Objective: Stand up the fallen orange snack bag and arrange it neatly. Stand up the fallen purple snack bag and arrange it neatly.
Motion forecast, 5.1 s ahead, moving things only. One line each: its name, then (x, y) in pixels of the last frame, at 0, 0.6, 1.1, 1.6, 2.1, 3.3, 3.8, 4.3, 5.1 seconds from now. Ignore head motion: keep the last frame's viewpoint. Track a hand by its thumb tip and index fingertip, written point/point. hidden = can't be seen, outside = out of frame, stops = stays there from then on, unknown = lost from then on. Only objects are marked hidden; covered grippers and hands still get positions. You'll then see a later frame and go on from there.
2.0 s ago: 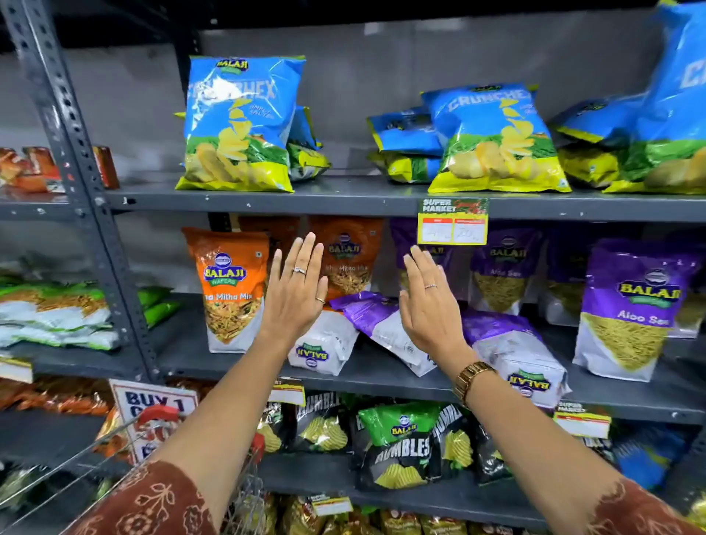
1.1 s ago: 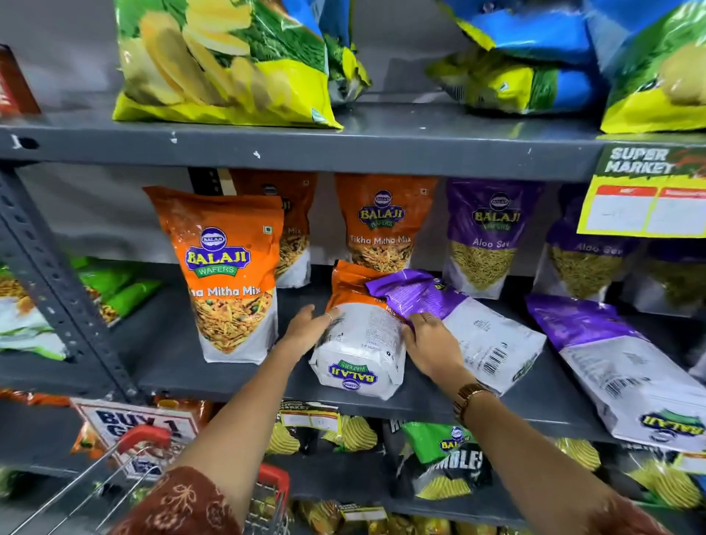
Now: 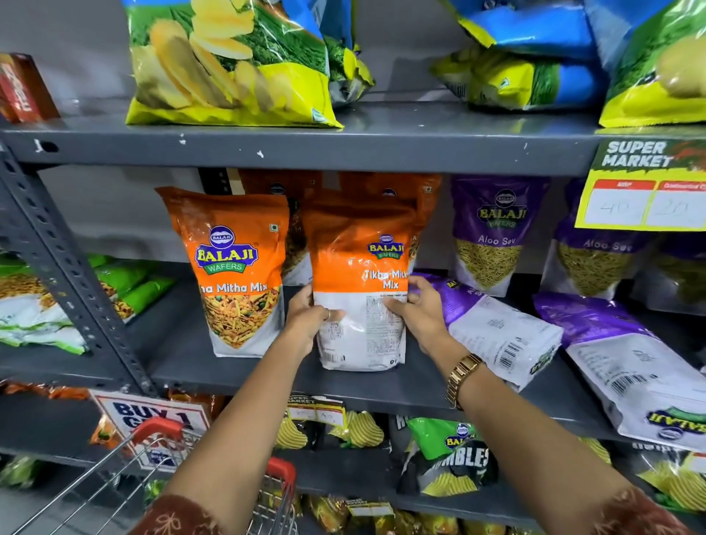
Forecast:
purple Balaji Aloo Sev bag: (485, 329) (485, 329) (485, 329) (485, 329) (485, 329) (487, 327) (501, 311) (504, 280) (505, 293)
left hand: (341, 319)/(333, 288) (309, 287)/(322, 276) (326, 310)/(340, 311) (333, 299)/(333, 299) (350, 307)/(335, 315) (454, 325)/(444, 342) (483, 318)/(473, 307) (459, 309)/(471, 287) (470, 275)/(468, 285)
right hand: (383, 305)/(395, 285) (404, 307)/(419, 299) (390, 300)/(386, 300) (389, 314)/(381, 308) (407, 301)/(393, 321) (509, 301)/(515, 311) (530, 296)/(531, 301) (533, 310)/(542, 299) (528, 312)/(525, 310)

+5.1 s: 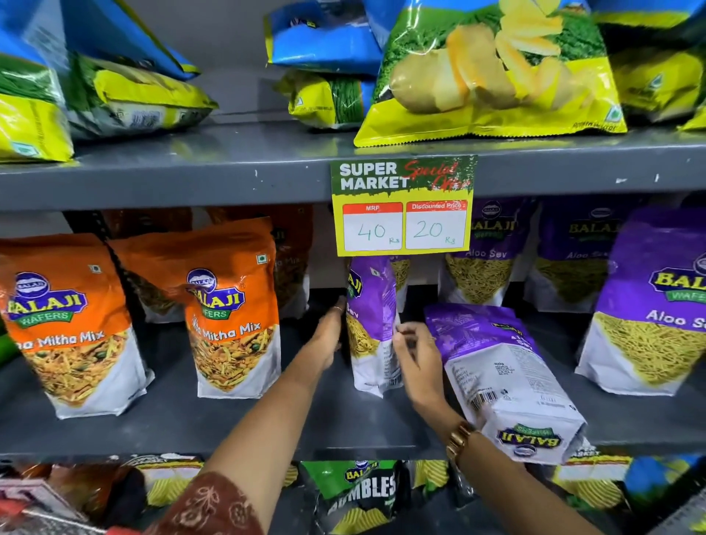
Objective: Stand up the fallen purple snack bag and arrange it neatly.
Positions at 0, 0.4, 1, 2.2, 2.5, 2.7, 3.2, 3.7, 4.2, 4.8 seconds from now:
purple Balaji Aloo Sev bag: (373, 314) (370, 301) stops
purple Balaji Aloo Sev bag: (502, 375) (502, 375) (502, 375) (505, 329) (510, 301) (508, 298) (505, 318) (518, 302) stops
left hand: (345, 296)/(353, 305) (344, 323)/(338, 346) (328, 316)/(317, 323) (477, 339)/(474, 329) (475, 329)/(469, 307) (462, 322)/(467, 310) (457, 329)/(478, 342) (479, 325)/(462, 321) (473, 332)/(470, 342) (469, 339)/(473, 339)
right hand: (393, 333)/(393, 330) (421, 320)/(417, 329) (436, 299)/(436, 320) (519, 313)/(539, 312) (535, 311)/(558, 289) (538, 314)/(557, 297) (531, 332)/(519, 325) (534, 358)/(525, 340) (546, 356)/(532, 357) (552, 362)/(540, 363)

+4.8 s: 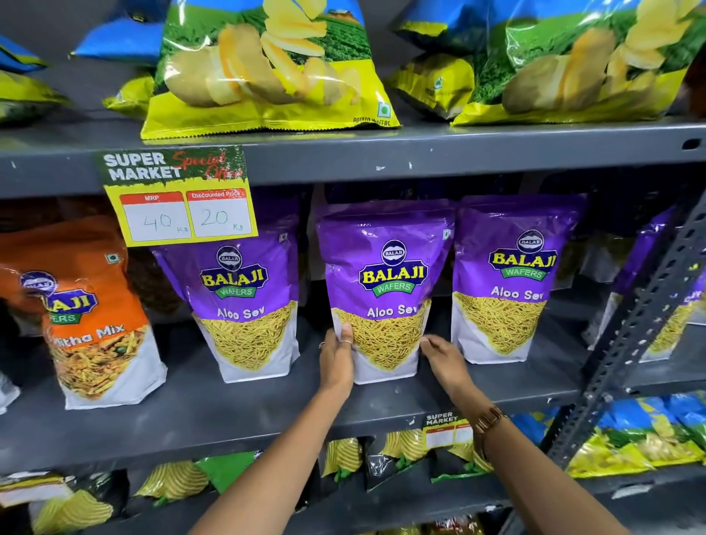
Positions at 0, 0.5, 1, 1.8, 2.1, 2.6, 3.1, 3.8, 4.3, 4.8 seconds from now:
purple Balaji Aloo Sev bag: (236, 292) (236, 292) (236, 292) (236, 292) (236, 292) (248, 294) (249, 299) (232, 308) (237, 304) (245, 302)
left hand: (345, 325)/(352, 325) (313, 247)/(317, 252) (328, 312)/(331, 310) (314, 316)/(313, 314) (246, 314)/(246, 315) (222, 312)/(197, 309) (224, 331)/(224, 321) (157, 265)/(153, 259) (153, 257)/(161, 255) (182, 323)/(190, 321)
right hand: (424, 341)/(417, 343) (447, 248)/(444, 250) (425, 310)/(423, 307) (436, 309)/(444, 303) (376, 304)/(375, 302) (280, 329)/(290, 314) (265, 362)/(296, 342) (296, 262)/(296, 259) (308, 253)/(310, 250) (297, 301)/(296, 301)

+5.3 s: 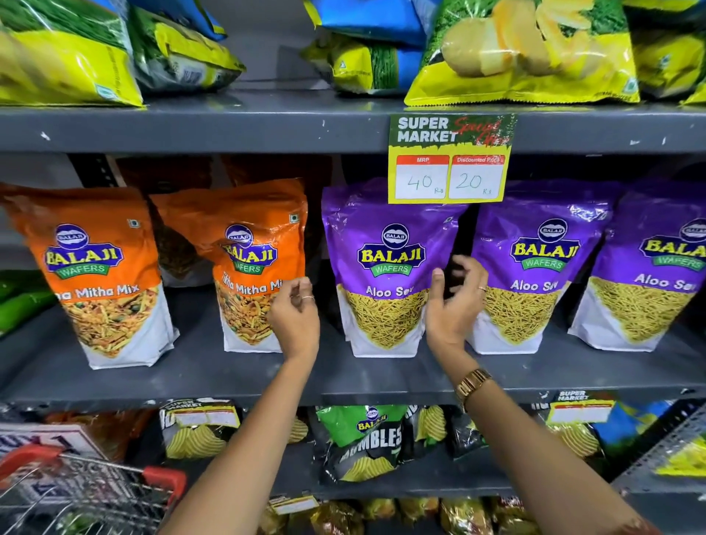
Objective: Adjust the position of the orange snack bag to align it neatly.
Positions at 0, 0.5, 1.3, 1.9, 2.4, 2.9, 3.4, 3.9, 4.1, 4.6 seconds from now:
left hand: (303, 281)/(306, 280) (229, 265)/(213, 270) (184, 210)/(182, 210) (206, 265)/(208, 260) (199, 263)/(201, 262) (210, 300)/(217, 304) (180, 312)/(184, 307) (80, 280)/(58, 288) (129, 309)/(69, 289) (138, 332)/(71, 292)
right hand: (440, 270)/(452, 258) (331, 267)/(333, 262) (243, 322)/(291, 269) (247, 324)/(293, 277) (250, 324)/(292, 280) (249, 329)/(290, 285) (267, 324)/(304, 286) (196, 307)/(194, 291) (152, 276)/(154, 254) (116, 190)/(122, 187)

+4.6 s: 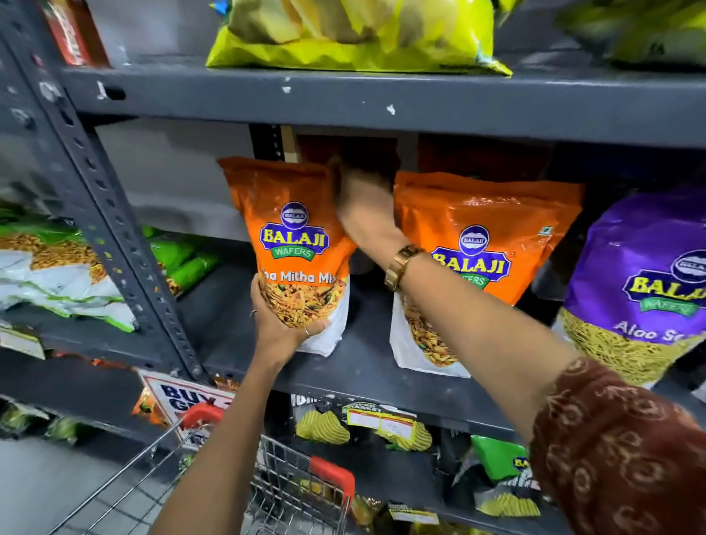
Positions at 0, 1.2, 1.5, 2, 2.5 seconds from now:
left hand: (328, 323)/(265, 270) (272, 302)/(278, 287) (271, 301)/(279, 286) (319, 297)/(313, 302) (638, 282)/(669, 204)
right hand: (339, 172)/(337, 168) (327, 284)/(330, 285) (327, 287)/(331, 284) (423, 295)/(415, 290) outside

